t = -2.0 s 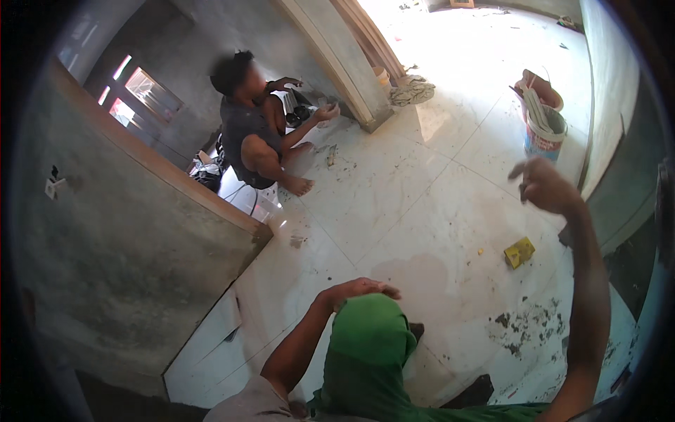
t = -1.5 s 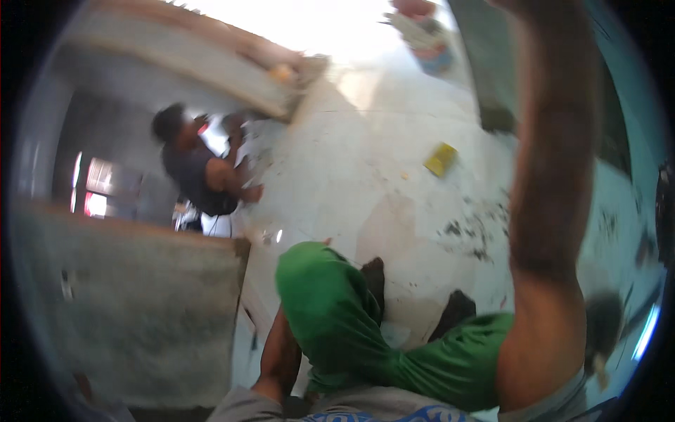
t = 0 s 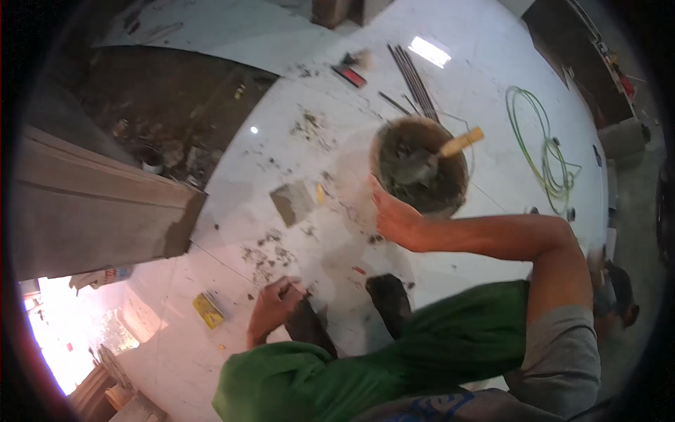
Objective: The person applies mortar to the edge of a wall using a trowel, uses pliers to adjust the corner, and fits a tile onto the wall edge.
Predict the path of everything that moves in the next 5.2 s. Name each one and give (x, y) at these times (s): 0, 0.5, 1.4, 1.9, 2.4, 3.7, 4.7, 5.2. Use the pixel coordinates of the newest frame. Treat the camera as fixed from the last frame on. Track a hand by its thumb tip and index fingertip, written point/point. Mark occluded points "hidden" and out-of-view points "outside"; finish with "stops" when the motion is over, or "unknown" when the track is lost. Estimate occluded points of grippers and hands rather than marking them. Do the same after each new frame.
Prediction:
mortar bucket with trowel: (419, 169) (452, 144) (476, 137) stops
flat mortar-stained scraper: (292, 203) (292, 203) (292, 203) (292, 203) (292, 203) (296, 207) (392, 225) (357, 205)
left hand: (304, 288)/(304, 283) (292, 321)/(296, 316) unknown
right hand: (402, 226)/(402, 216) (417, 176)/(417, 174) (410, 158)/(407, 152) (408, 155)/(404, 149) (362, 196)/(364, 192) (314, 194)/(316, 190) (413, 208)/(404, 206) (371, 192)/(362, 191)

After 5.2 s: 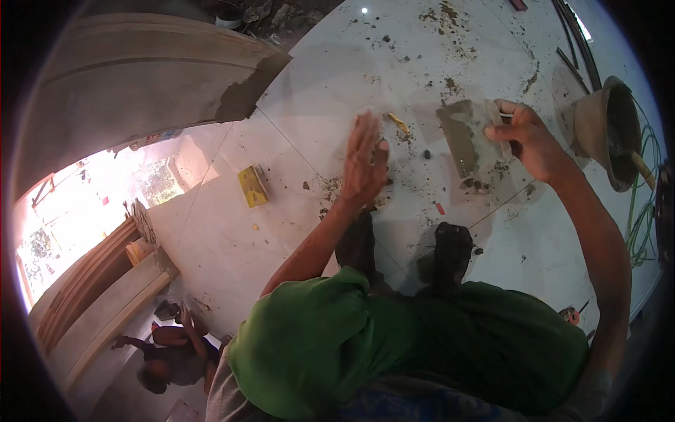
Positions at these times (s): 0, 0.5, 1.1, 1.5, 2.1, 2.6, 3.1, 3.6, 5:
flat mortar-stained scraper: (474, 139) (459, 51) (465, 42) (439, 32) (519, 143) (575, 185) stops
left hand: (386, 147)/(374, 119) (328, 111)/(319, 87) (323, 117)/(317, 92) (318, 113)/(309, 90) (308, 114)/(300, 96) (305, 108)/(302, 97) (281, 261)/(292, 229) (282, 356)/(275, 338) outside
right hand: (494, 129)/(480, 120) (479, 48)/(469, 45) (501, 39)/(485, 28) (458, 57)/(450, 25) (535, 141)/(533, 143) (547, 211)/(551, 213) (485, 249)/(519, 248) (446, 402)/(456, 366) outside

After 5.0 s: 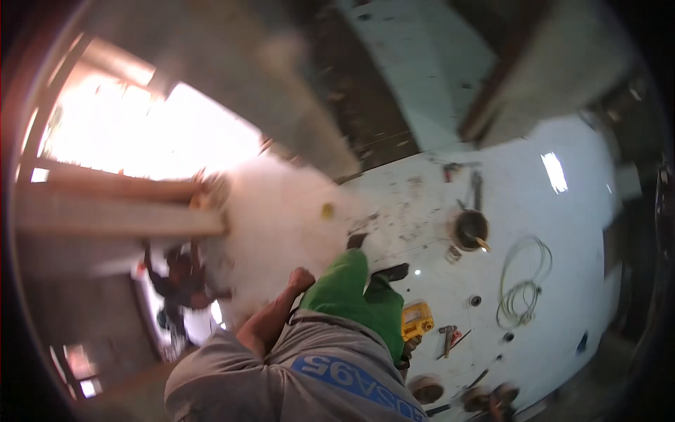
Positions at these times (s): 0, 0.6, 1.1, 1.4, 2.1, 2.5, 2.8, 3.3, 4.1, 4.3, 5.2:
long metal pliers: hidden hidden hidden hidden hidden (259, 160) (259, 160) (257, 160) (228, 139) (233, 143) (264, 254)
left hand: (302, 288)/(299, 287) (288, 316)/(287, 315) (255, 303)/(259, 301) (274, 318)/(278, 319) (238, 266)/(243, 268) (247, 176)/(247, 177) (259, 153)/(257, 154) (258, 151)/(257, 153) (227, 145)/(226, 148) (229, 140)/(227, 143) (235, 250)/(237, 248)
right hand: (398, 352)/(399, 350) (409, 306)/(412, 307) (345, 256)/(347, 262) (330, 242)/(336, 247) (333, 274)/(337, 280) (291, 303)/(293, 309) (284, 307)/(285, 314) (284, 310)/(283, 316) (287, 316)/(286, 321) (286, 321)/(284, 326) (285, 269)/(269, 260)

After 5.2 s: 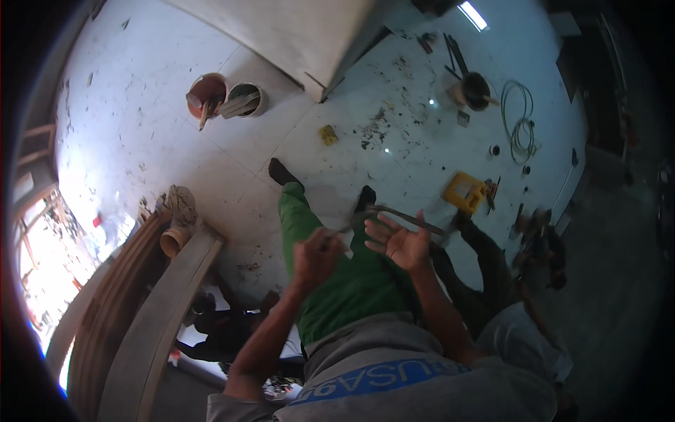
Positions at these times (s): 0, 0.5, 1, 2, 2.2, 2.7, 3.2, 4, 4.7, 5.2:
long metal pliers: (385, 214) (473, 243) (453, 179) (420, 86) (399, 86) (361, 69) (349, 64) (348, 56) stops
left hand: (337, 240)/(334, 236) (458, 278)/(453, 264) (606, 191)/(610, 198) (433, 66)/(433, 74) (399, 78)/(399, 88) (362, 68)/(362, 69) (347, 64)/(344, 62) (340, 56)/(343, 53) (337, 58)/(341, 53) (335, 60)/(341, 56)
right hand: (421, 212)/(386, 217) (472, 234)/(459, 230) (451, 190)/(449, 190) (431, 91)/(432, 94) (415, 87)/(409, 85) (379, 69)/(368, 64) (361, 63)/(349, 55) (358, 58)/(353, 53) (359, 50)/(349, 45) (358, 51)/(349, 47)

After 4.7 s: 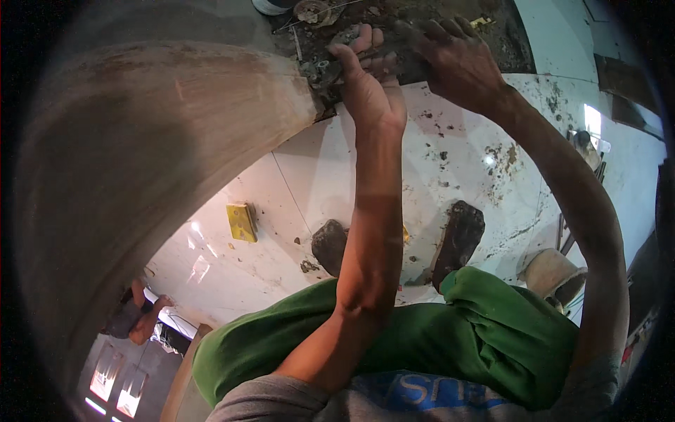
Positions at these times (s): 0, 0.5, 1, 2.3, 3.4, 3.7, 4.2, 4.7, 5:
long metal pliers: (364, 60) (361, 62) (356, 93) (476, 121) (539, 146) (530, 179) (563, 205) (590, 178) (593, 181)
left hand: (329, 49)/(362, 39) (322, 53)/(357, 46) (348, 59)/(356, 77) (418, 77)/(430, 77) (500, 190)/(495, 179) (467, 116)/(460, 106) (459, 158)/(454, 141) (315, 292)/(300, 291) (365, 292)/(354, 286)
right hand: (427, 59)/(402, 26) (420, 62)/(398, 34) (411, 117)/(393, 99) (502, 144)/(485, 125) (534, 172)/(536, 157) (512, 198)/(511, 196) (547, 212)/(545, 212) (585, 182)/(581, 188) (573, 153)/(584, 151)

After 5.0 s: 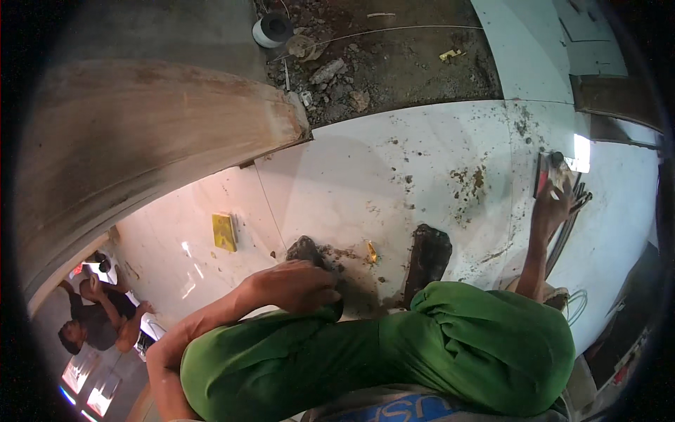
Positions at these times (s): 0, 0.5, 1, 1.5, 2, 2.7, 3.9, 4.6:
white cut tile strip: hidden (592, 36) (592, 36) (592, 36) (592, 36) (592, 36) (583, 45) (596, 186)
left hand: (335, 298)/(326, 294) (434, 344)/(408, 340) (476, 269)/(494, 263) (421, 200)/(421, 185) (520, 125)/(517, 117) (566, 54)/(558, 26) (547, 45)/(535, 43) (514, 210)/(517, 183)
right hand: (552, 179)/(563, 176) (383, 232)/(385, 208) (407, 286)/(405, 277) (443, 202)/(451, 182) (533, 121)/(551, 116) (526, 114)/(546, 104) (528, 119)/(548, 108) (548, 121)/(544, 112)

